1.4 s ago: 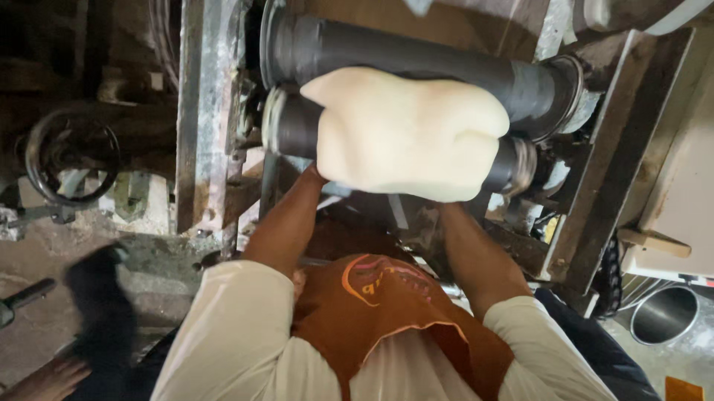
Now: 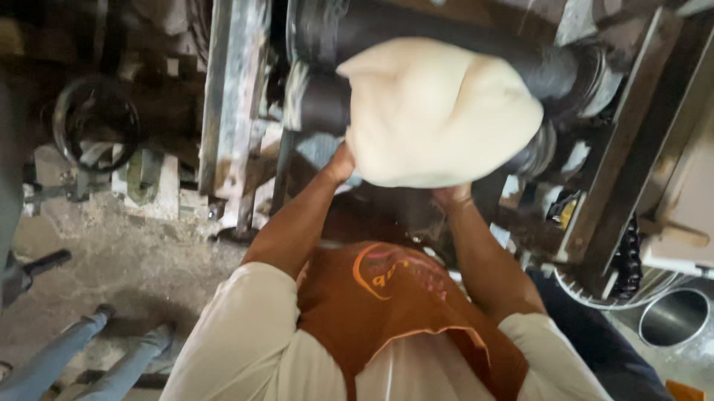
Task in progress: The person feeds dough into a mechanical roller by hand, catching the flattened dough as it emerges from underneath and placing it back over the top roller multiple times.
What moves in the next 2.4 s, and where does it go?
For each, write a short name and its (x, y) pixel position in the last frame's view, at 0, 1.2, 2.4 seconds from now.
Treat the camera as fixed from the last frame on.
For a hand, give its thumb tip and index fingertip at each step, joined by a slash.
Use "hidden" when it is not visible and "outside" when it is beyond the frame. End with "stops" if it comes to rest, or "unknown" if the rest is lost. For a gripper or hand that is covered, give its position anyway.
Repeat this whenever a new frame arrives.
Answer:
large pale dough mass: (437, 114) (424, 125) (440, 129)
left hand: (364, 141)/(375, 143) (355, 155)/(369, 148) (360, 151)/(376, 153)
right hand: (458, 154)/(440, 143) (475, 170)/(454, 151) (473, 174)/(453, 154)

